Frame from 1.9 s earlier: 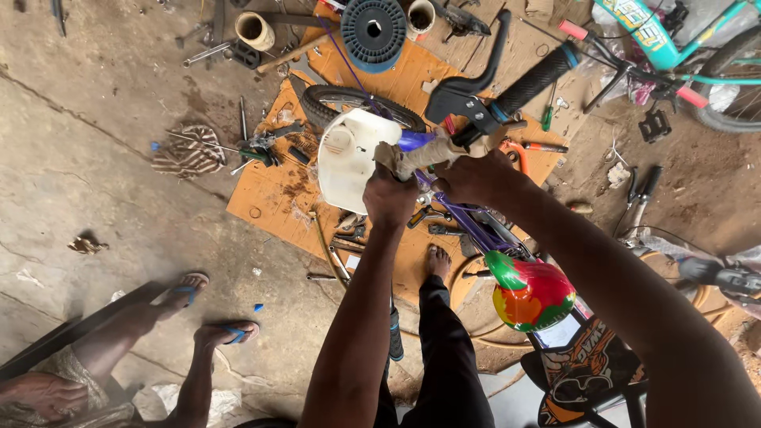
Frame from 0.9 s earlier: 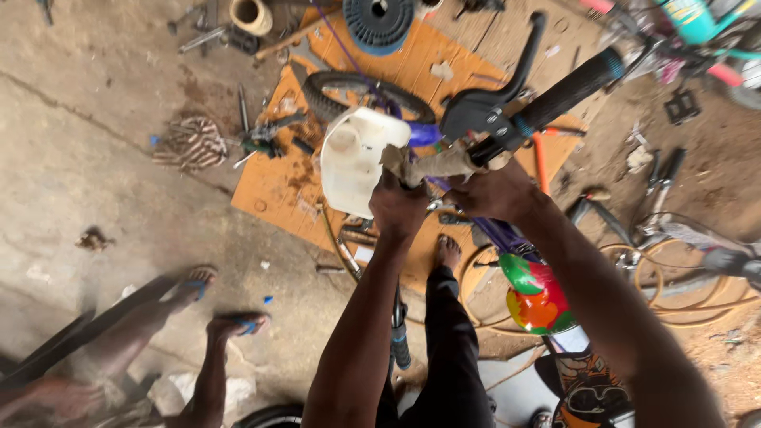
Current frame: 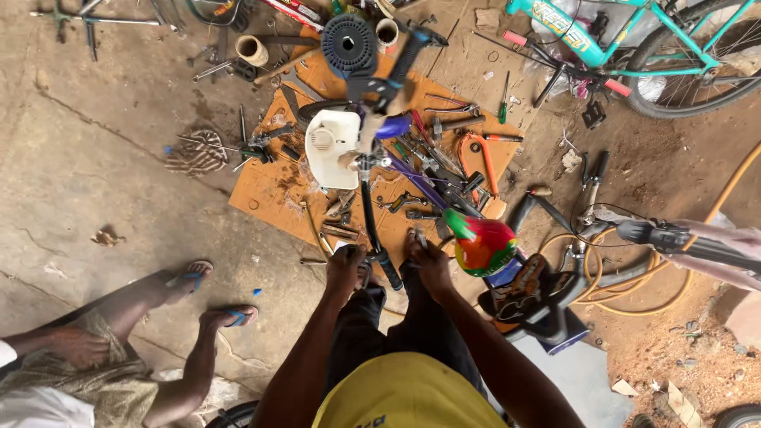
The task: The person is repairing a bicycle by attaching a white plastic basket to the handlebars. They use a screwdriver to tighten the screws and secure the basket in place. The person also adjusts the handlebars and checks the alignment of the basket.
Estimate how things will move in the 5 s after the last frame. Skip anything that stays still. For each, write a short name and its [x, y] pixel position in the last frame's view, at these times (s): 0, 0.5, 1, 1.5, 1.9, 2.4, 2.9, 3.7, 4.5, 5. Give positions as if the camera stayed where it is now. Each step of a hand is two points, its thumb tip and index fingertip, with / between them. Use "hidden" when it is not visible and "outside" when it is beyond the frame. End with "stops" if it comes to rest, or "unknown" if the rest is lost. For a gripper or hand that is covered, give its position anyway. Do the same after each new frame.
small metal wrench: [421, 240] [399, 237] [405, 205] hidden hidden hidden [395, 222] [415, 214] [419, 172] [441, 118]
left hand: [362, 250]/[361, 255] [364, 241]/[362, 244] [370, 204]/[364, 198] [378, 219]/[370, 212] [346, 261]/[339, 246] [351, 252]/[343, 236] [344, 223]/[344, 215] [299, 230]/[297, 226] [378, 186]/[377, 183] [366, 93]/[380, 103]
right hand: [417, 249]/[411, 251] [395, 245]/[389, 250] [398, 210]/[390, 211] [427, 181]/[419, 181] [412, 187]/[410, 191] [455, 190]/[448, 192] [388, 231]/[377, 240] [411, 223]/[403, 213] [411, 184]/[404, 179] [431, 124]/[426, 120]

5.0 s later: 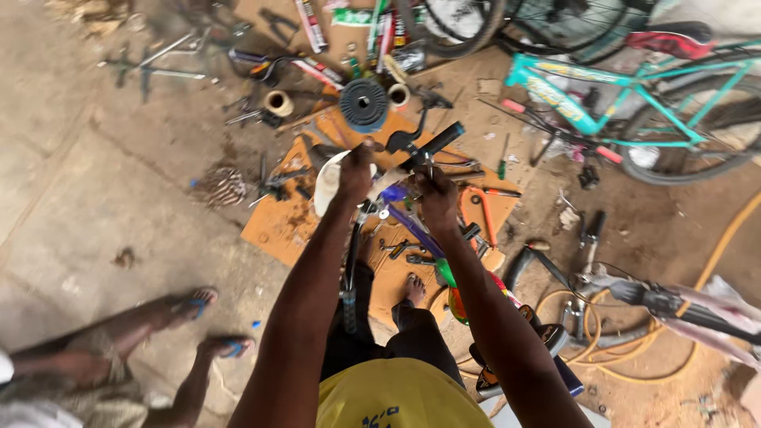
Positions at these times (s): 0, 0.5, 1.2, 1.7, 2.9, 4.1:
purple child's bicycle with white basket: [410, 226] [404, 202] [399, 194] [406, 199] [408, 193] [411, 189]
small metal wrench: [429, 170] [446, 130] [461, 108] [471, 116] [463, 115] [463, 113]
purple brake cable: hidden [339, 192] hidden hidden [355, 166] [351, 161]
left hand: [367, 145]/[379, 153] [381, 151]/[388, 150] [380, 140]/[392, 134] [387, 142]/[400, 137] [397, 127]/[404, 134] [397, 131]/[403, 137]
right hand: [420, 174]/[417, 171] [427, 139]/[432, 135] [435, 120]/[469, 111] [443, 128]/[463, 127] [434, 127]/[453, 127] [435, 123]/[452, 125]

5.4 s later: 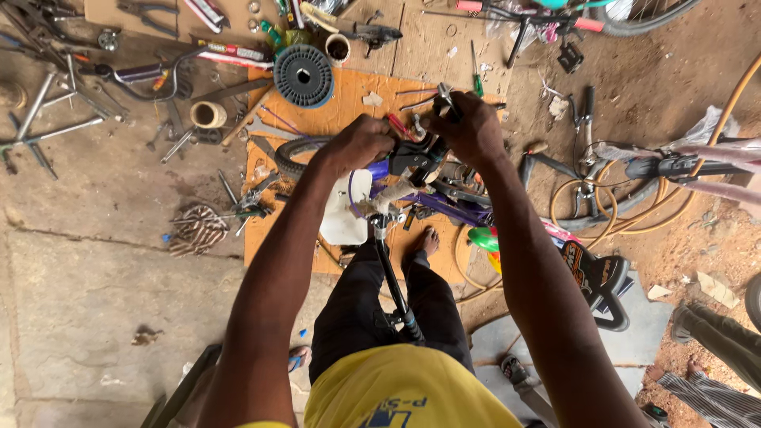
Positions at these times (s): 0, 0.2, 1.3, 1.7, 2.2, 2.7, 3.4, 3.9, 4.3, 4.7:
purple child's bicycle with white basket: [435, 203] [435, 201] [434, 201] [433, 205] [431, 208] [427, 209] [424, 217] stops
small metal wrench: [446, 96] [450, 93] [454, 99] [453, 101] [452, 107] [452, 96] [463, 92] [461, 89] [469, 88] [473, 88]
purple brake cable: [351, 190] [356, 191] [363, 193] [366, 194] hidden hidden hidden hidden hidden [351, 238]
left hand: [392, 146]/[390, 154] [395, 143]/[391, 151] [398, 139]/[398, 142] [406, 130]/[401, 137] [398, 162]/[402, 149] [392, 170]/[393, 160] [395, 179]/[396, 171] [404, 188]/[406, 182] [406, 195]/[406, 181] [407, 194]/[407, 183]
right hand: [428, 122]/[441, 117] [440, 117]/[444, 116] [445, 120]/[453, 122] [447, 121]/[456, 121] [446, 122]/[460, 127] [432, 112]/[453, 123] [441, 112]/[451, 115] [430, 111]/[449, 113] [443, 116]/[458, 104] [449, 112]/[457, 102]

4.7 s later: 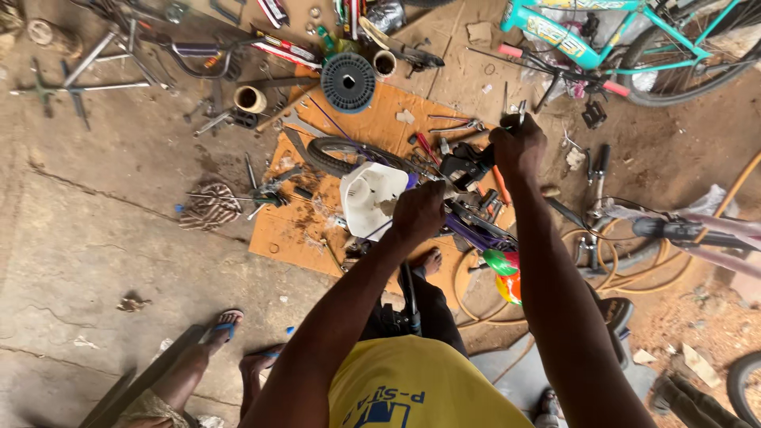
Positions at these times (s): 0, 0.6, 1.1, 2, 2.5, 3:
purple child's bicycle with white basket: [454, 222] [456, 223] [458, 228] stops
small metal wrench: [521, 113] [515, 114] [509, 113] [498, 117] [523, 113] [427, 243]
purple brake cable: [378, 229] [424, 212] [429, 208] [420, 230] [416, 241] [432, 213]
left hand: [440, 199]/[442, 188] [422, 221]/[424, 211] [425, 227]/[424, 222] [437, 178]/[438, 173] [388, 258]/[374, 248] [395, 275]/[391, 266]
right hand: [495, 130]/[503, 123] [487, 115]/[495, 124] [483, 114]/[500, 136] [487, 122]/[504, 126] [509, 115]/[523, 122] [418, 254]/[424, 242]

